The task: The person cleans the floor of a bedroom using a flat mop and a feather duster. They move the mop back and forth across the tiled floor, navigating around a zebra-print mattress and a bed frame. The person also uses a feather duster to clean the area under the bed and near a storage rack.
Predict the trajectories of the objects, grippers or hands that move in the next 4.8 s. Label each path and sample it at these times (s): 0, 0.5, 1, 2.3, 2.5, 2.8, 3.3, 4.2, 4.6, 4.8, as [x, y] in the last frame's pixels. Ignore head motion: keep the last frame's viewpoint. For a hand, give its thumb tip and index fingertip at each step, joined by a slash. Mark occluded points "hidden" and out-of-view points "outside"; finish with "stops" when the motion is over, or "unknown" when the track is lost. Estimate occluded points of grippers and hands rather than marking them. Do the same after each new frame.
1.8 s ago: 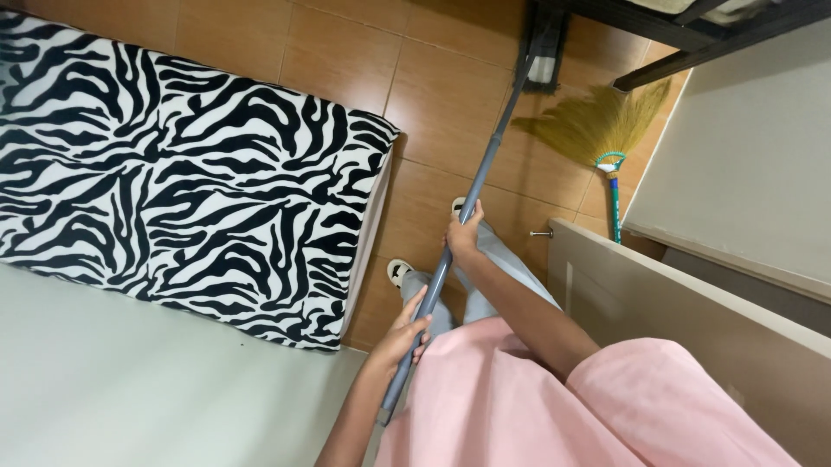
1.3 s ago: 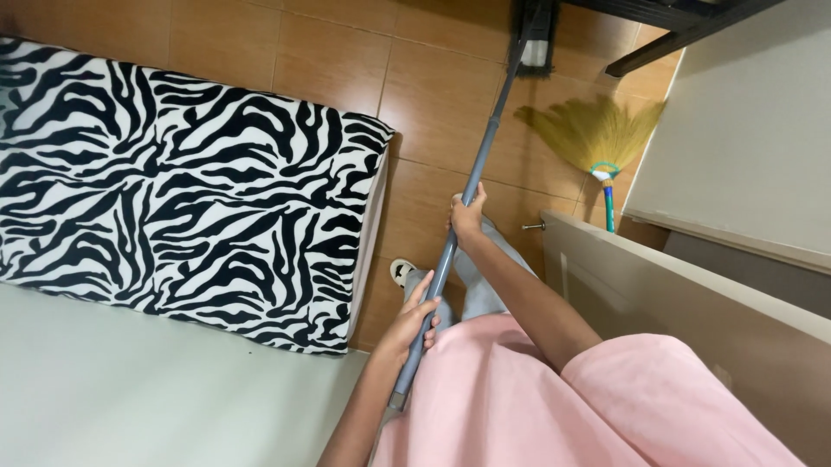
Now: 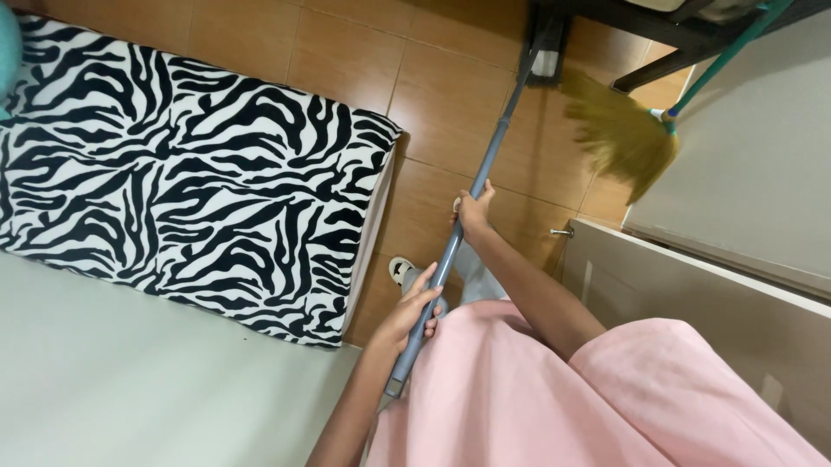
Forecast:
grey flat mop: [497, 140] [489, 147] [455, 214] [568, 93] [631, 57] [827, 56] outside outside outside outside
beige panelled door with metal knob: [701, 305] [701, 305] [701, 305] [701, 305] [701, 305] [701, 305] [701, 305] outside outside outside
left hand: [438, 289]/[435, 265] [433, 303]/[424, 265] [354, 381]/[359, 329] outside outside outside outside outside outside outside
right hand: [462, 192]/[487, 180] [462, 181]/[480, 176] [418, 235]/[457, 214] [553, 103]/[536, 105] [600, 103]/[583, 102] [728, 122]/[711, 112] outside outside outside outside

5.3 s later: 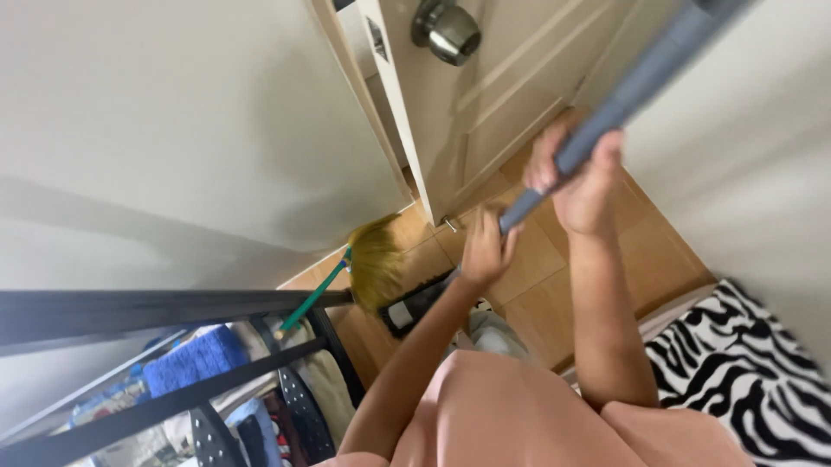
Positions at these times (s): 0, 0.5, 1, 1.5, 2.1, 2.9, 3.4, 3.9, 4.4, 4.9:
grey flat mop: [517, 211] [597, 294] [611, 280] [530, 323] [496, 322] [518, 210] [545, 157] [528, 208] [548, 171] [578, 158]
left hand: [520, 220]/[503, 205] [569, 292]/[566, 269] [588, 264]/[582, 241] [510, 331]/[521, 337] [439, 380]/[457, 377] [474, 258]/[484, 248] [507, 190]/[507, 200] [467, 235]/[483, 234] [503, 211]/[509, 208] [555, 193]/[559, 178]
right hand: [630, 146]/[553, 132] outside/[741, 341] outside/[730, 363] [483, 407]/[485, 409] [472, 322]/[472, 325] [495, 230]/[489, 236] [527, 176]/[520, 178] [506, 228]/[495, 227] [528, 195]/[514, 198] [565, 179]/[553, 182]

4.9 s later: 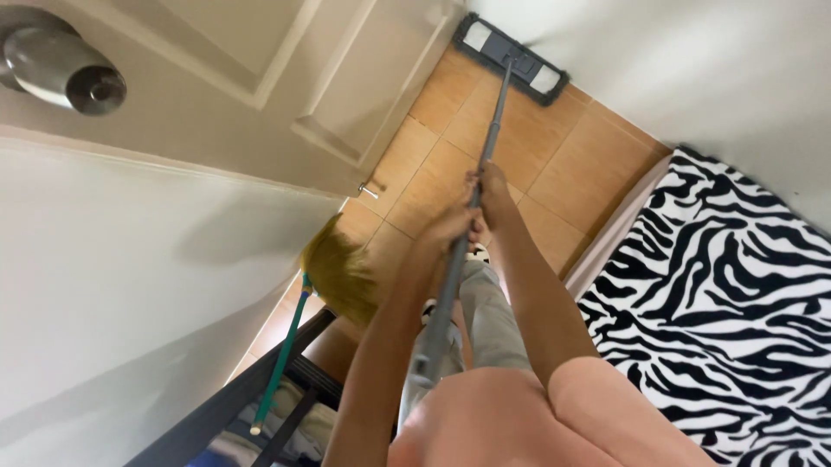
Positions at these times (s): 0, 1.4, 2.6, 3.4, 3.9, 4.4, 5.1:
grey flat mop: [491, 143] [561, 220] [522, 259] [377, 331] [260, 260] [291, 282] [395, 322]
beige panelled door with metal knob: [260, 78] [260, 78] [260, 78] [260, 78] [190, 80] [176, 64] [299, 169]
left hand: [478, 211]/[477, 185] [542, 313]/[535, 278] [476, 340]/[465, 311] [370, 316]/[392, 317] [192, 259]/[286, 245] [261, 299]/[328, 271] [429, 326]/[413, 286]
right hand: [488, 158]/[477, 166] [536, 233]/[536, 229] [507, 276]/[497, 278] [146, 167]/[164, 89] [100, 131]/[70, 83] [259, 192]/[238, 150] [415, 347]/[424, 259]

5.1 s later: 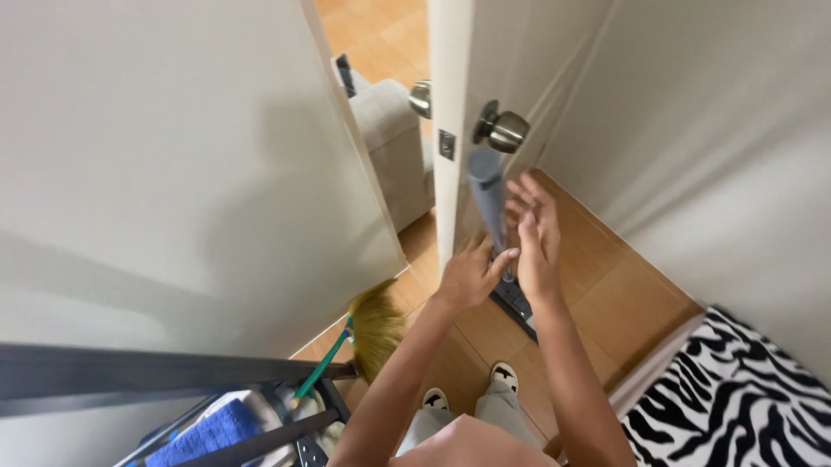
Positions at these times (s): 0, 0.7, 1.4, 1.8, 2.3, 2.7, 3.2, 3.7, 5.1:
grey flat mop: [499, 233] [663, 306] [723, 451] outside outside outside outside outside outside
left hand: [515, 253]/[503, 239] [667, 319]/[646, 302] [682, 454]/[692, 447] outside outside outside outside outside [808, 408]/outside
right hand: [527, 212]/[540, 176] [694, 274]/[702, 301] [793, 425]/[753, 430] outside outside outside outside outside outside

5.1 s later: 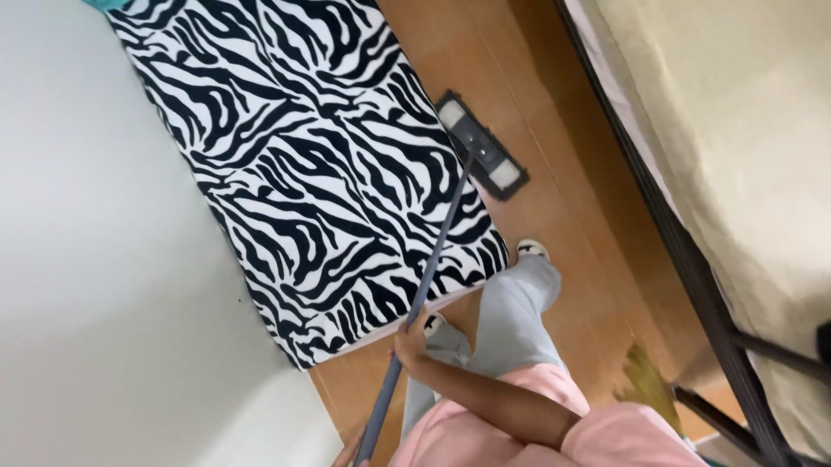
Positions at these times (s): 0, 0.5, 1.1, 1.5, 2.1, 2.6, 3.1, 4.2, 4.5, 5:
grey flat mop: [432, 263] [478, 43] [459, 64] [478, 89] outside outside outside outside outside outside
left hand: [369, 447]/[363, 420] [488, 150]/[478, 143] [486, 229]/[463, 207] [548, 216]/[511, 207] outside/[437, 8] outside [439, 69]/[433, 74] outside outside [463, 30]/[436, 38]
right hand: [404, 318]/[424, 297] [475, 86]/[483, 69] [457, 111]/[456, 106] [483, 128]/[483, 134] outside/[422, 7] outside [406, 22]/[410, 38] outside outside [429, 24]/[429, 38]

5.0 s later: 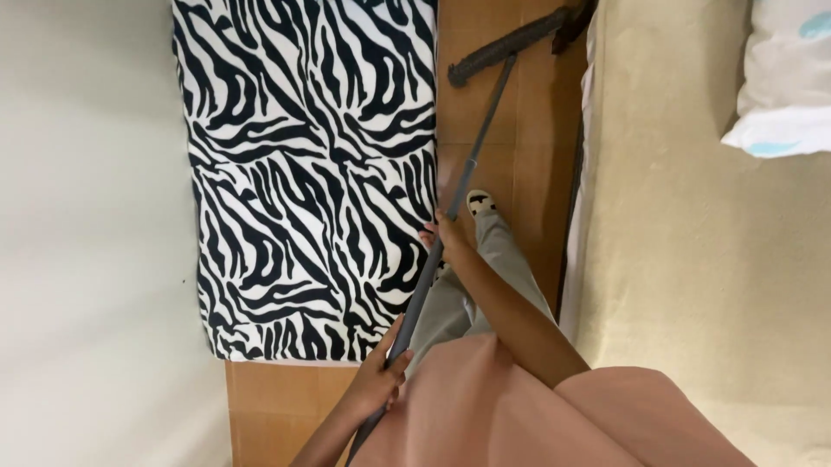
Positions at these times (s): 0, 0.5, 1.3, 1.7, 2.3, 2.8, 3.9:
grey flat mop: [461, 192] [449, 294] [489, 360] [489, 309] [507, 241] [500, 249] [408, 456]
left hand: [411, 354]/[400, 318] outside/[352, 445] outside [406, 456]/[418, 423] [471, 300]/[471, 276] [469, 303]/[459, 297] unknown
right hand: [438, 212]/[435, 216] [418, 296]/[415, 311] [459, 365]/[457, 369] [463, 308]/[471, 297] [487, 265]/[482, 264] [485, 287]/[466, 285] outside

